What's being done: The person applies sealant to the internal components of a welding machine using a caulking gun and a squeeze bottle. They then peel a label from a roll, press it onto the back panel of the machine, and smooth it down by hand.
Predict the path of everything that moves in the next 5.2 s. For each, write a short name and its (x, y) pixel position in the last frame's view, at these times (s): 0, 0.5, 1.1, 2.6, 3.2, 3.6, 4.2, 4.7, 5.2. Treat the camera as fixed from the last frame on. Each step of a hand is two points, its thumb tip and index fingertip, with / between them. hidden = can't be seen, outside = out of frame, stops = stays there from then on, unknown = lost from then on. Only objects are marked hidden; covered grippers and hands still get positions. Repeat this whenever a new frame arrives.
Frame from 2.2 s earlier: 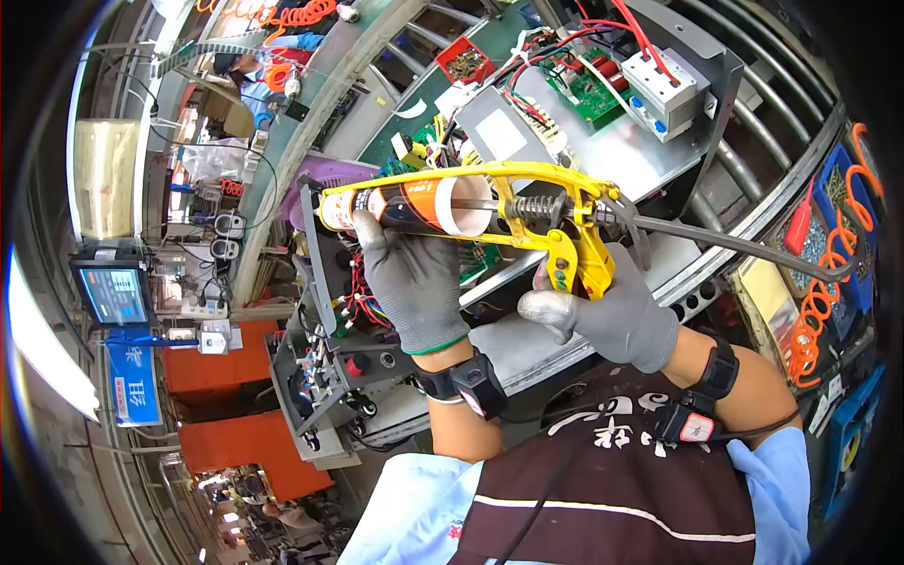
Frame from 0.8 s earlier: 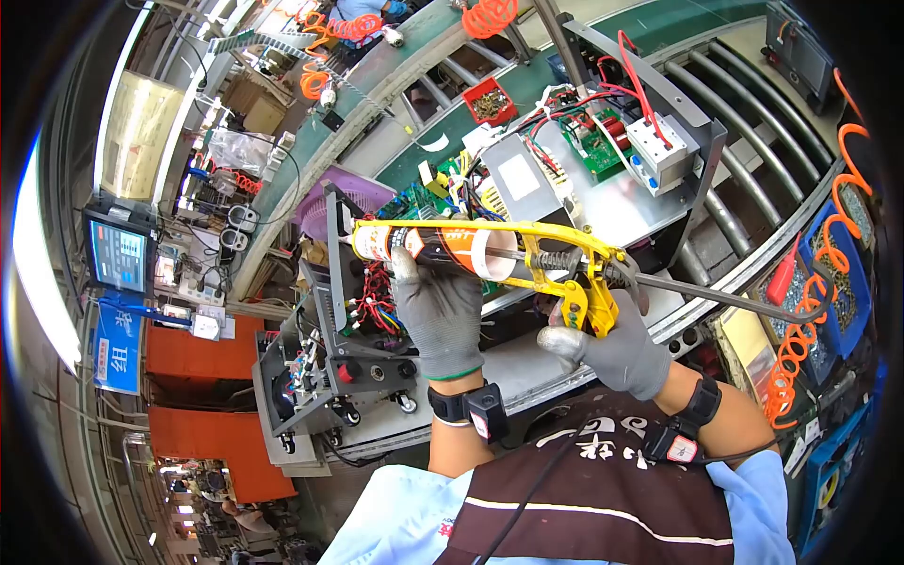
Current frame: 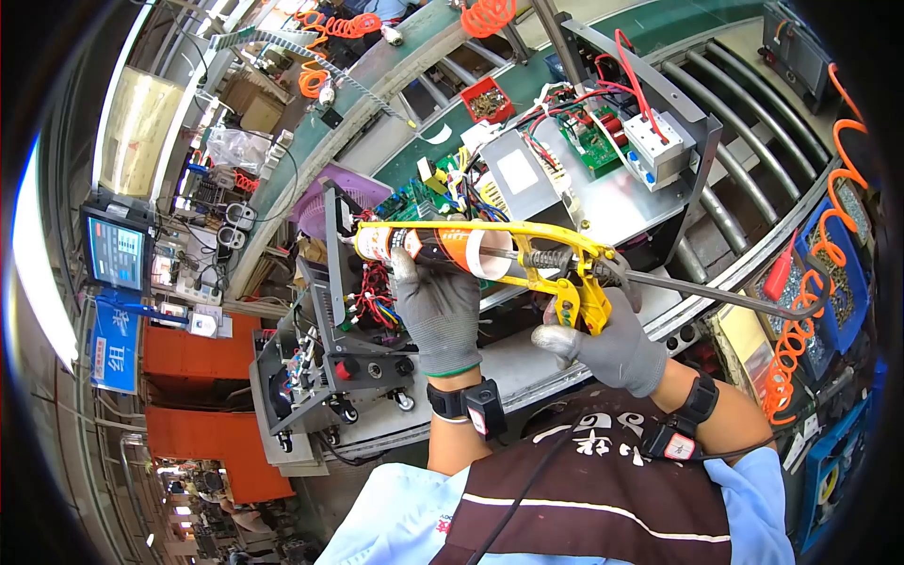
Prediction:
yellow caulking gun with sealant cartridge: (518, 257) (511, 248) (627, 278) (831, 477) stops
open grey welding machine with green circuit board: (518, 205) (518, 205) (518, 205) (518, 205) (518, 205) (518, 205) (505, 206) (534, 186) (466, 212)
left hand: (389, 257)/(414, 222) (388, 258)/(411, 228) (514, 262)/(547, 254) (666, 278)/(648, 257) (616, 272)/(607, 247) (302, 393)/(289, 368) (311, 336)/(293, 293) (370, 359)/(340, 313) (359, 272)/(377, 235)
right hand: (535, 342)/(548, 326) (535, 339)/(533, 321) (743, 355)/(677, 331) unknown

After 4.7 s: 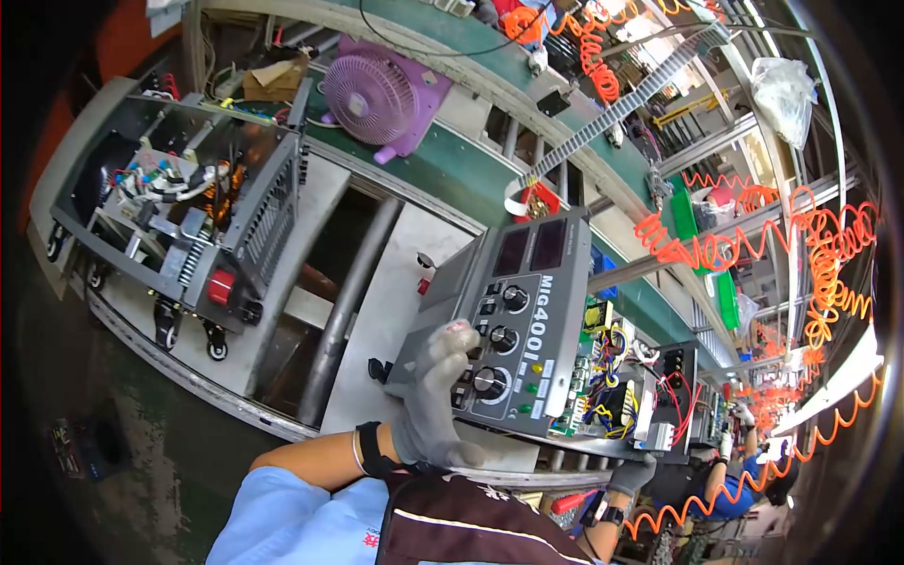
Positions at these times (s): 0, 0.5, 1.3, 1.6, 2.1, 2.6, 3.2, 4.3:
open grey welding machine with green circuit board: (565, 360) (574, 364) (553, 361) (556, 362) (581, 359) (581, 382) (593, 388) (589, 373)
left hand: (480, 464)/(460, 352) (456, 283)/(481, 254) (425, 373)/(430, 377) (385, 369)/(394, 378) (361, 373)/(368, 382) (534, 433)/(525, 365) (587, 375)/(594, 355) (638, 376)/(634, 310)
right hand: (646, 456)/(648, 437) (654, 452)/(657, 433) (663, 456)/(665, 438) (663, 459)/(668, 444) (659, 461)/(667, 449) (672, 451)/(667, 443) (654, 463)/(656, 450) (557, 493)/(570, 499)

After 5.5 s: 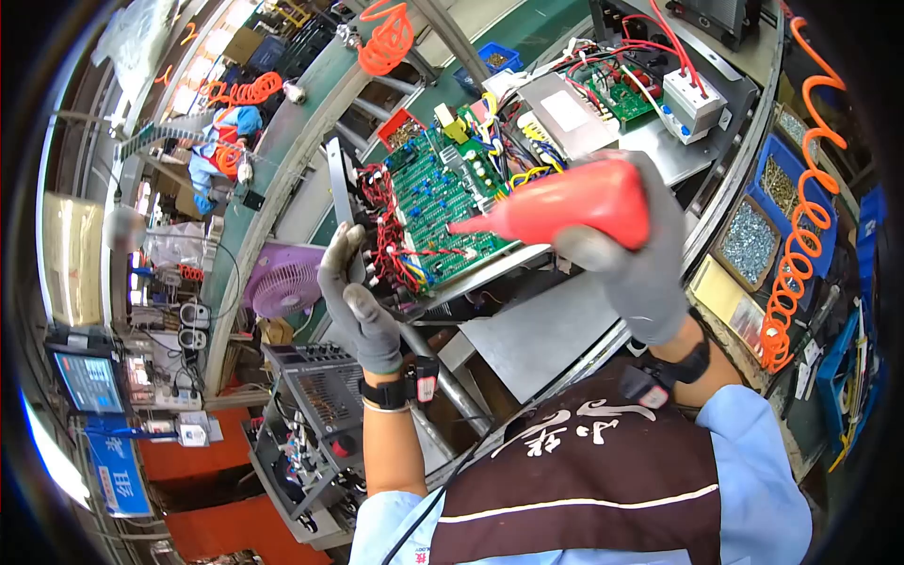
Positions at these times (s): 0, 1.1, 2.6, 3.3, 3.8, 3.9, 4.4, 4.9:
red squeeze bottle: (565, 209) (411, 115) (412, 126) (418, 138) (428, 146) (429, 148) (433, 156) (437, 170)
left hand: (347, 292)/(341, 234) (353, 284)/(356, 231) (381, 155)/(378, 148) (379, 162)/(379, 147) (367, 148)/(385, 132) (355, 140)/(368, 120) (318, 261)/(313, 241) (341, 291)/(306, 246)
right hand: (555, 240)/(585, 163) (413, 136)/(427, 125) (405, 141)/(426, 128) (406, 156)/(432, 138) (415, 160)/(442, 148) (416, 159)/(444, 150) (418, 168)/(447, 154) (426, 182)/(451, 167)

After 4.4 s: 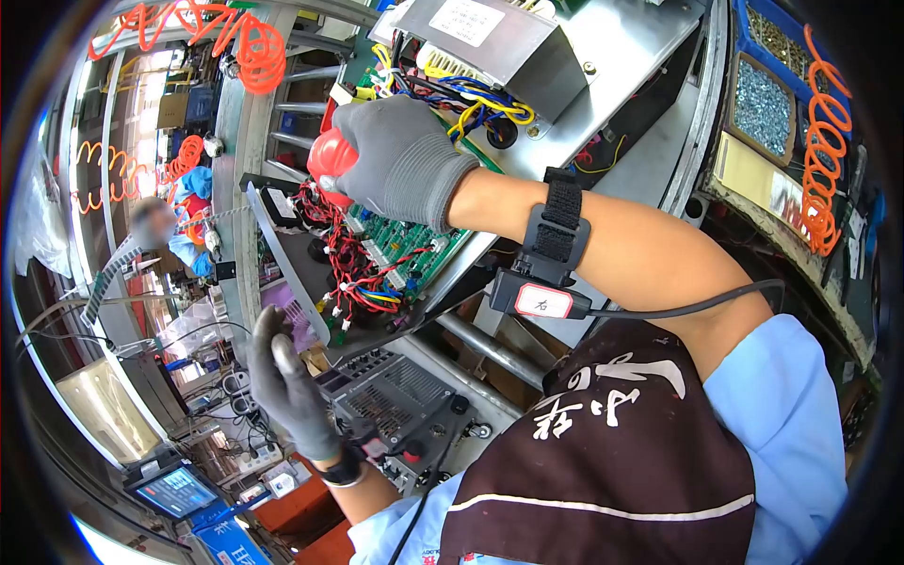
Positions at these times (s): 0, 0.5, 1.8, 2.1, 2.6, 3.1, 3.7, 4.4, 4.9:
red squeeze bottle: (332, 162) (341, 180) (388, 210) (401, 215) (405, 214) (399, 210) (381, 212) (513, 371) (495, 361)
left hand: (276, 338)/(268, 313) (302, 370)/(261, 324) (305, 345)/(267, 305) (307, 344)/(272, 300) (306, 342)/(272, 299) (306, 342)/(272, 298) (305, 344)/(273, 299) (311, 348)/(290, 304) (314, 352)/(293, 314)
right hand: (325, 183)/(353, 147) (337, 199)/(359, 163) (386, 228)/(402, 191) (398, 237)/(416, 196) (396, 232)/(427, 191) (388, 227)/(412, 179) (372, 229)/(400, 190) (546, 366)/(525, 383) (527, 359)/(498, 377)

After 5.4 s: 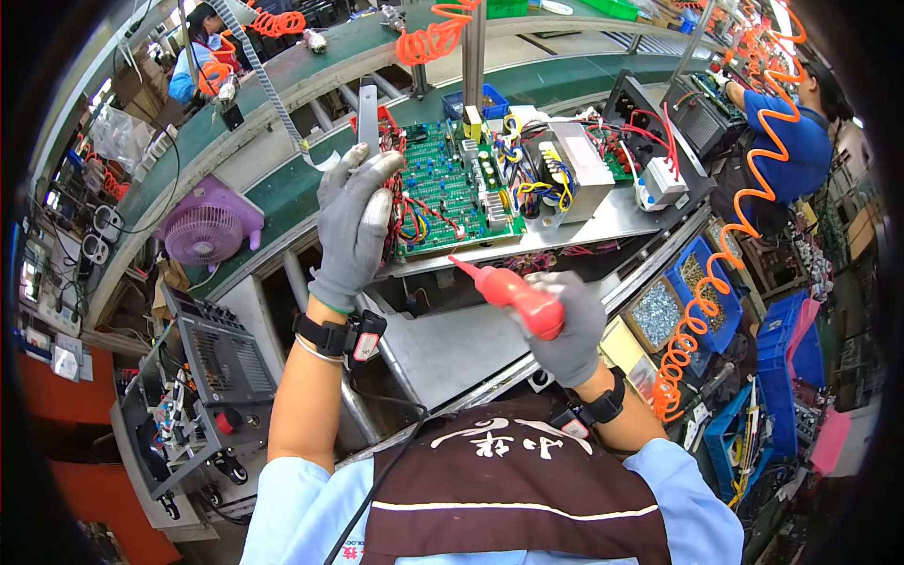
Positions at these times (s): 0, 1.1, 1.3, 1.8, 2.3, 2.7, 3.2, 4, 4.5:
red squeeze bottle: (517, 298) (470, 302) (476, 299) (504, 308) (540, 322) (545, 286) (536, 269) (552, 295) (596, 309)
right hand: (514, 309)/(539, 290) (471, 301)/(479, 305) (475, 299)/(484, 305) (514, 305)/(514, 309) (556, 325)/(547, 325) (546, 290)/(551, 296) (532, 275)/(547, 280) (552, 295)/(558, 305) (600, 316)/(601, 316)

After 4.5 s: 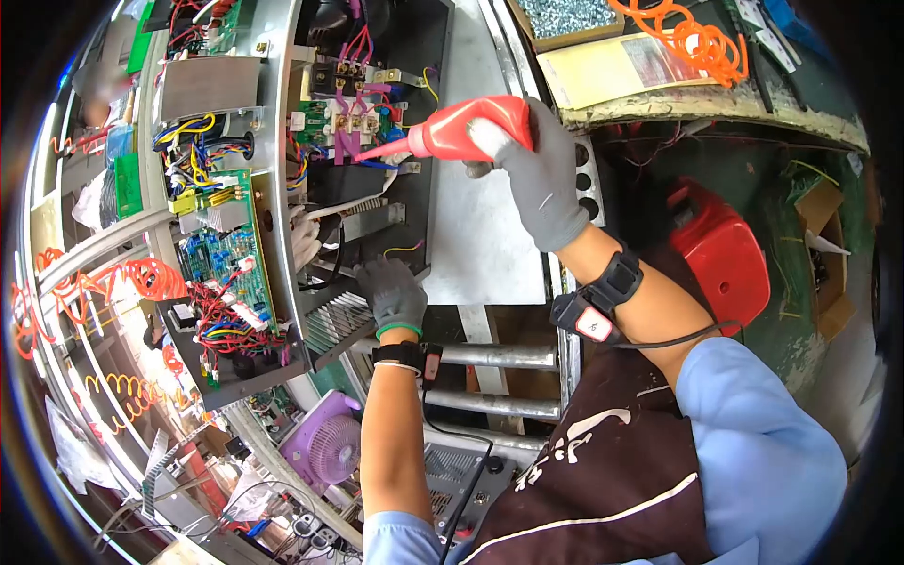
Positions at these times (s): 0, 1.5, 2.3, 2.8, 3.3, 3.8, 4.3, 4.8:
red squeeze bottle: (466, 131) (413, 112) (385, 95) (379, 88) (419, 45) (216, 111) (228, 104) (246, 99)
left hand: (405, 280)/(394, 273) (408, 279)/(401, 272) (407, 285)/(394, 274) (405, 283)/(395, 272) (420, 274)/(415, 268) (420, 273)/(407, 265) (433, 307)/(402, 298) (205, 446)/(195, 443)
right hand: (479, 129)/(488, 119) (422, 105)/(434, 90) (380, 91)/(414, 88) (374, 87)/(412, 81) outside/(419, 19) (171, 104)/(231, 39) (219, 110)/(247, 54) (245, 96)/(263, 49)

